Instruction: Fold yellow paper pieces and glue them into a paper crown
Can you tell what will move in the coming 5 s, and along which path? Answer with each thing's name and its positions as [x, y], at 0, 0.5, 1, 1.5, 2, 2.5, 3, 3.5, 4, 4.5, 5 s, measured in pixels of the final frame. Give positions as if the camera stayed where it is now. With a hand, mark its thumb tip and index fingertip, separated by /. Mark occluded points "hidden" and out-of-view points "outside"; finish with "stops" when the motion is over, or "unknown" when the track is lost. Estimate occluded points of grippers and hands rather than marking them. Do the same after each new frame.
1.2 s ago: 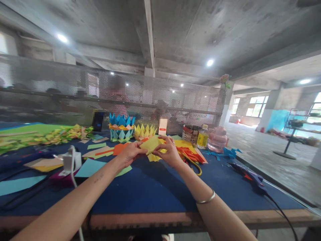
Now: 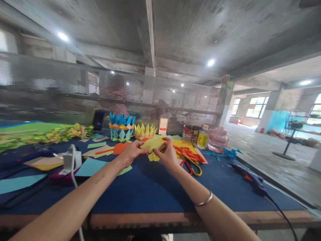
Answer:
left hand: [153, 152]/[151, 147] [153, 152]/[152, 147] [155, 152]/[153, 150] [155, 151]/[151, 152] [152, 150]/[150, 150] [154, 149]/[153, 144] [153, 151]/[151, 146] [144, 151]/[155, 141] [153, 149]/[151, 151] [150, 149]/[149, 147] [150, 148]/[148, 147]
right hand: [154, 149]/[161, 140] [152, 151]/[161, 139] [154, 149]/[161, 139] [153, 149]/[161, 140] [151, 150]/[155, 143] [156, 152]/[154, 149] [151, 152]/[152, 156] [156, 150]/[158, 152] [153, 151]/[155, 153] [150, 152]/[152, 155] [150, 152]/[150, 157]

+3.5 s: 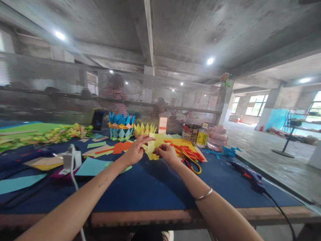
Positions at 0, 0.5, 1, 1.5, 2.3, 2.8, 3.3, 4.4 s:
left hand: [144, 150]/[155, 140] [152, 148]/[150, 150] [150, 147]/[148, 146] [150, 147]/[148, 146] [151, 148]/[149, 147] [151, 146]/[147, 140] [148, 144]/[147, 136] [151, 143]/[149, 148]
right hand: [156, 149]/[158, 151] [153, 150]/[154, 152] [150, 150]/[152, 154] stops

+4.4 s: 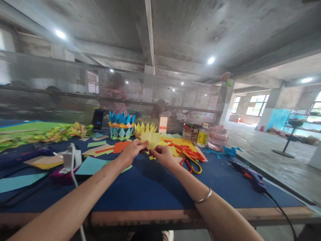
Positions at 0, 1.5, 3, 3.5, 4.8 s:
left hand: [151, 142]/[149, 147] [151, 145]/[147, 148] [154, 147]/[153, 142] stops
right hand: [150, 150]/[150, 155] [160, 149]/[153, 145] [153, 148]/[154, 149] [151, 148]/[159, 137] [150, 151]/[156, 140]

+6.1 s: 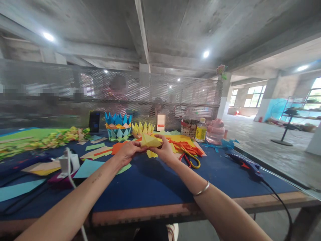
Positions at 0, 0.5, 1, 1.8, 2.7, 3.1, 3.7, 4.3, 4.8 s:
left hand: [150, 149]/[148, 147] [149, 147]/[148, 146] [145, 142]/[145, 141] [146, 143]/[145, 141] [151, 148]/[148, 142] [152, 148]/[149, 142] [150, 146]/[148, 140] [148, 142]/[149, 142] [151, 144]/[150, 147]
right hand: [148, 148]/[154, 136] [149, 147]/[155, 138] [158, 143]/[157, 133] [150, 148]/[146, 146] [150, 146]/[154, 146] [150, 145]/[154, 147] [149, 144]/[152, 149] [151, 143]/[155, 149] [150, 142]/[154, 147]

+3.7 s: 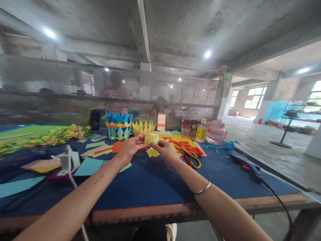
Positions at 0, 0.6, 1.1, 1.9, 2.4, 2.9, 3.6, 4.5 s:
left hand: [151, 145]/[149, 140] [149, 141]/[150, 142] [152, 143]/[151, 146] [150, 145]/[152, 142] [152, 146]/[152, 143] [152, 145]/[152, 148] [152, 144]/[151, 148] [154, 146]/[151, 151]

